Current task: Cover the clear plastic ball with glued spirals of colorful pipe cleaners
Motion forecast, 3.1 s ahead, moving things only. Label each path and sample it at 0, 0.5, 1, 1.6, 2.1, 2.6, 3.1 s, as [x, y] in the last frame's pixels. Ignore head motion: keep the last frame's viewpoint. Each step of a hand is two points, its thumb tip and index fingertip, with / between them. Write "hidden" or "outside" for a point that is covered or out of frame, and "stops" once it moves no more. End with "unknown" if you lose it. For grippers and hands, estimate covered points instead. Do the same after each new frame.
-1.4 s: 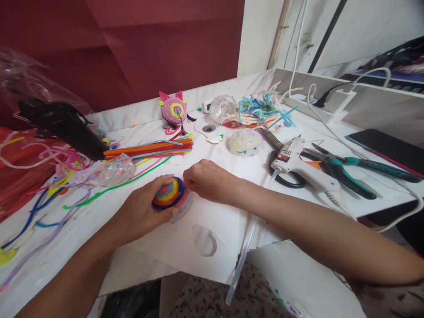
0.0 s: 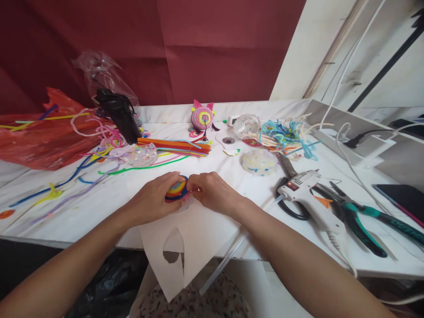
plastic ball with rainbow spiral: [178, 191] [179, 190] [178, 191] [183, 195] stops
white paper sheet with hole: [189, 231] [189, 231] [184, 233] [179, 230] [180, 226] stops
left hand: [185, 198]/[185, 190] [187, 196]/[185, 189] [185, 198]/[183, 169] [187, 205]/[191, 160] [186, 206]/[192, 162] [191, 209]/[196, 162] [189, 206]/[191, 174]
right hand: [195, 192]/[189, 195] [192, 191]/[189, 193] [186, 188]/[182, 190] [183, 195]/[174, 194] [192, 194]/[180, 197] stops

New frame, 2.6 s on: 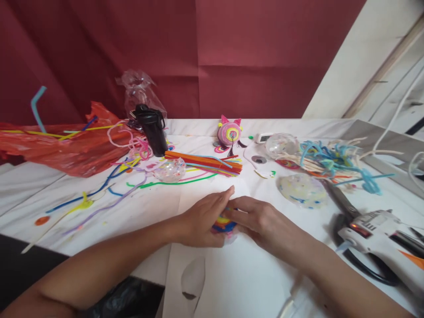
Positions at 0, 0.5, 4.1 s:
plastic ball with rainbow spiral: [225, 225] [222, 221] [219, 213]
left hand: [228, 238]/[236, 184] [226, 235]/[226, 195] unknown
right hand: [231, 221]/[217, 225] [230, 222]/[218, 221] [229, 218]/[219, 214]

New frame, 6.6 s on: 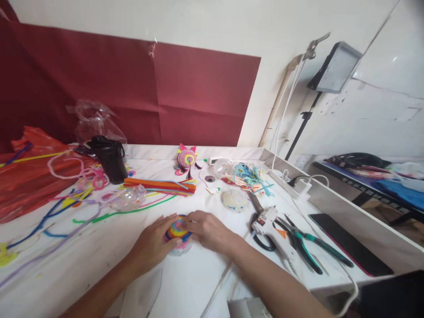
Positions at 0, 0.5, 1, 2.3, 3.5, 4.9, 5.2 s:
left hand: [177, 237]/[182, 217] [183, 240]/[180, 214] [185, 240]/[180, 213] [183, 238]/[182, 216] [115, 202]/[125, 206] unknown
right hand: [187, 233]/[177, 229] [190, 235]/[178, 223] [191, 236]/[180, 222] [199, 207]/[196, 205] [200, 213]/[195, 215] [200, 212]/[195, 219] [201, 213]/[195, 220]

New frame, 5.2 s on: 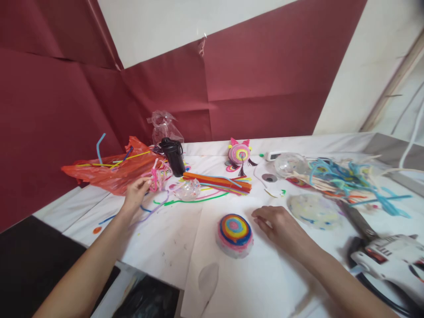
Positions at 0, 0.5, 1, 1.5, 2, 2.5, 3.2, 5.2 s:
lavender pipe cleaner: [152, 211] [152, 211] [153, 210] [145, 201] [220, 251] [238, 256] [234, 249] [243, 210]
small pink pipe cleaner clump: [156, 179] [136, 182] [132, 190] stops
left hand: [150, 176]/[150, 176] [136, 180]/[135, 178] [152, 197]/[148, 200] [140, 189]/[136, 199] [202, 240]/[204, 248] [210, 251]/[214, 256] [184, 232]/[199, 241] unknown
right hand: [258, 215]/[251, 221] [256, 214]/[249, 217] [256, 215]/[250, 221] [257, 215]/[250, 221] [230, 253]/[211, 233] [263, 255]/[257, 264] [280, 253]/[264, 262] [285, 214]/[271, 215]

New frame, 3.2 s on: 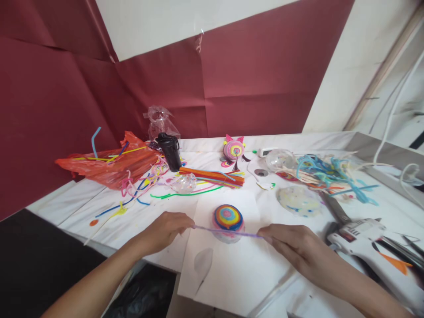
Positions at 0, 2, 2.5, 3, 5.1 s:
lavender pipe cleaner: [227, 231] [236, 197] [233, 198] [234, 195] [234, 202]
tangle of pink and mixed pipe cleaners: [159, 167] [159, 167] [167, 151] [170, 149] [162, 171]
right hand: [267, 235]/[253, 243] [273, 203]/[261, 204] [273, 204]/[260, 204] [274, 203]/[260, 203] [271, 207]/[260, 208]

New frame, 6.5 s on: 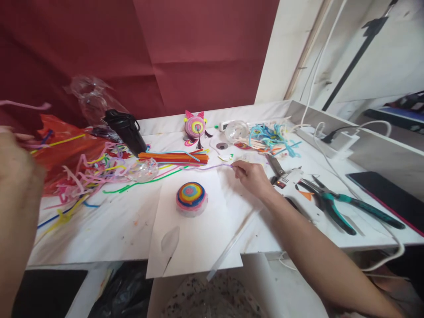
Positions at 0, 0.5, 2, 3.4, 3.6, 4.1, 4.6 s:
lavender pipe cleaner: [205, 168] [194, 183] stops
pink pipe cleaner: hidden [109, 137] [192, 193] [195, 188] [195, 189] [200, 189] [198, 183]
right hand: [235, 169]/[228, 169] [231, 168]/[223, 167] [207, 192]/[213, 204] [198, 188]/[196, 195] [199, 192]/[198, 198] [204, 191]/[203, 198] [204, 184]/[203, 191]

